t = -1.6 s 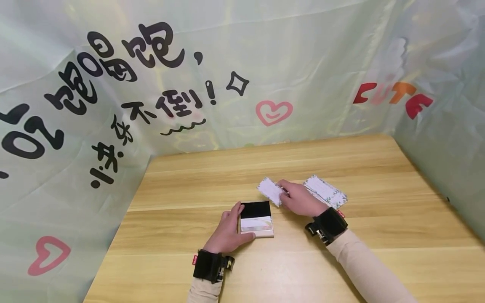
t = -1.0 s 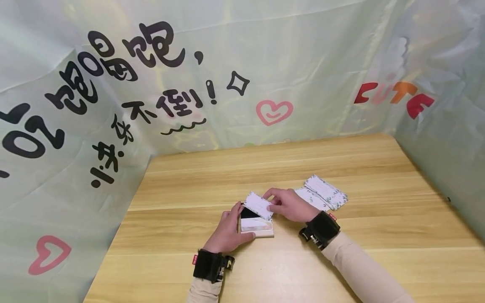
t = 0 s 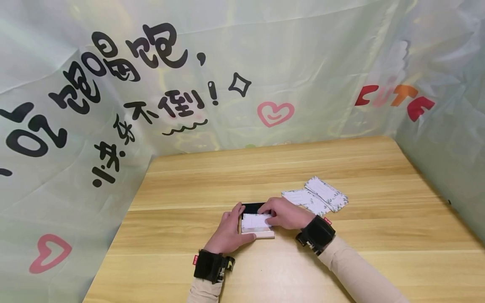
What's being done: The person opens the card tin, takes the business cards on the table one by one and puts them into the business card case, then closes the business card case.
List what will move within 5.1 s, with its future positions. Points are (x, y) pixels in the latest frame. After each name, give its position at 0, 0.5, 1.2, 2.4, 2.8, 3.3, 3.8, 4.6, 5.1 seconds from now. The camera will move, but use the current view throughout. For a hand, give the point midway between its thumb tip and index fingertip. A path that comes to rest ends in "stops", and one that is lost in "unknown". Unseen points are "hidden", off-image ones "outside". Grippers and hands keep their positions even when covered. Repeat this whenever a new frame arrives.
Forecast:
white floral business card: hidden hidden hidden (295, 187) (284, 191) (273, 193) (268, 200) (258, 197) (257, 215)
right hand: (266, 218) (268, 223) (313, 193) (303, 185) (291, 185) (281, 194) (276, 199) (269, 199) (267, 213)

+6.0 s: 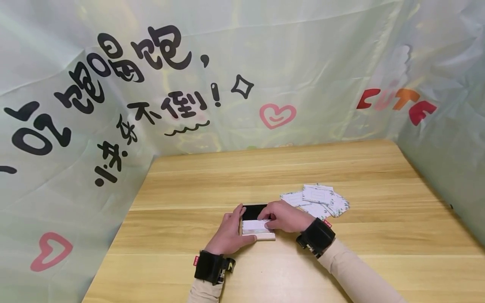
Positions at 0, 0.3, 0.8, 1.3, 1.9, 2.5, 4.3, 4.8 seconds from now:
white floral business card: hidden hidden hidden hidden (300, 189) (296, 191) (258, 221) (257, 225)
right hand: (267, 225) (268, 226) (293, 197) (313, 201) (314, 195) (302, 192) (268, 221) (267, 225)

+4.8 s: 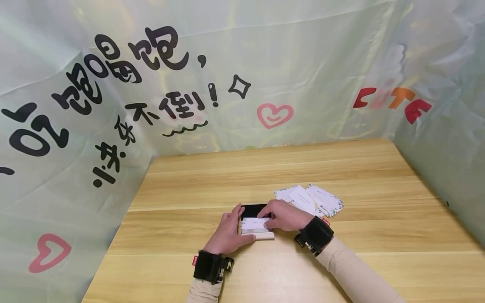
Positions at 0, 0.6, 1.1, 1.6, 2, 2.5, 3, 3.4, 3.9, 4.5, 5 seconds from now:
white floral business card: hidden hidden hidden hidden hidden hidden hidden (309, 178) (318, 170) (311, 171) (299, 173)
white floral business card: (284, 194) (284, 194) (284, 194) (284, 194) (284, 192) (282, 192) (279, 193) (277, 186) stops
right hand: (266, 224) (294, 200) (309, 190) (312, 199) (315, 187) (324, 179) (311, 203) (320, 179) (321, 167) (319, 167) (311, 175)

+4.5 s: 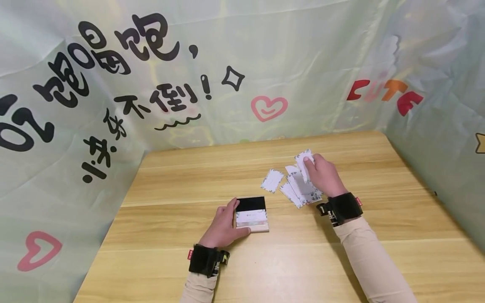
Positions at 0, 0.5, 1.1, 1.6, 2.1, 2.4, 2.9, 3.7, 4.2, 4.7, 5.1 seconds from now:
white floral business card: (305, 164) (293, 167) (277, 180) (258, 195) (253, 209) (251, 217) stops
white floral business card: hidden hidden hidden hidden hidden hidden hidden hidden (294, 180) (288, 179) (277, 180)
right hand: (313, 160) (305, 169) (288, 180) (269, 195) (263, 208) (262, 216) (263, 216) (279, 192) (304, 188) (294, 178) (289, 178)

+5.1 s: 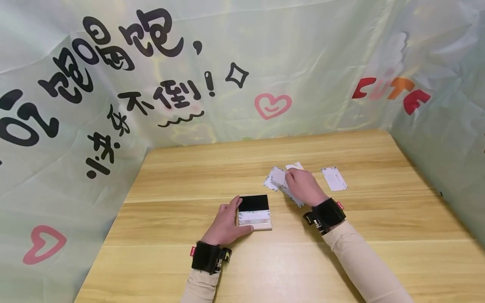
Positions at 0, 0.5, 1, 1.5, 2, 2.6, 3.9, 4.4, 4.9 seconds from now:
white floral business card: (280, 178) (268, 182) (257, 205) (255, 211) (253, 216) stops
white floral business card: hidden (309, 184) (309, 184) (309, 184) (309, 184) (318, 190) (282, 185) (269, 186) (257, 205)
right hand: (293, 177) (278, 184) (266, 202) (263, 208) (263, 216) (290, 184) (289, 180) (276, 185) (266, 203)

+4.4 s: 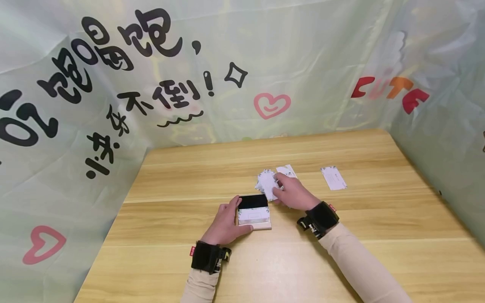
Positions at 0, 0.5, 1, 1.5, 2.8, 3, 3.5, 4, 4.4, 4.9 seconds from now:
white floral business card: (268, 185) (256, 204) (255, 210) (253, 214) (254, 215) (254, 215) (254, 215) (254, 215) (254, 215) hidden
white floral business card: hidden (297, 187) (297, 187) (297, 187) (290, 178) (288, 180) (284, 177) (260, 196) (257, 206) (255, 211)
right hand: (275, 185) (265, 203) (262, 207) (262, 212) (301, 178) (300, 180) (292, 184) (270, 197) (266, 204) (262, 209)

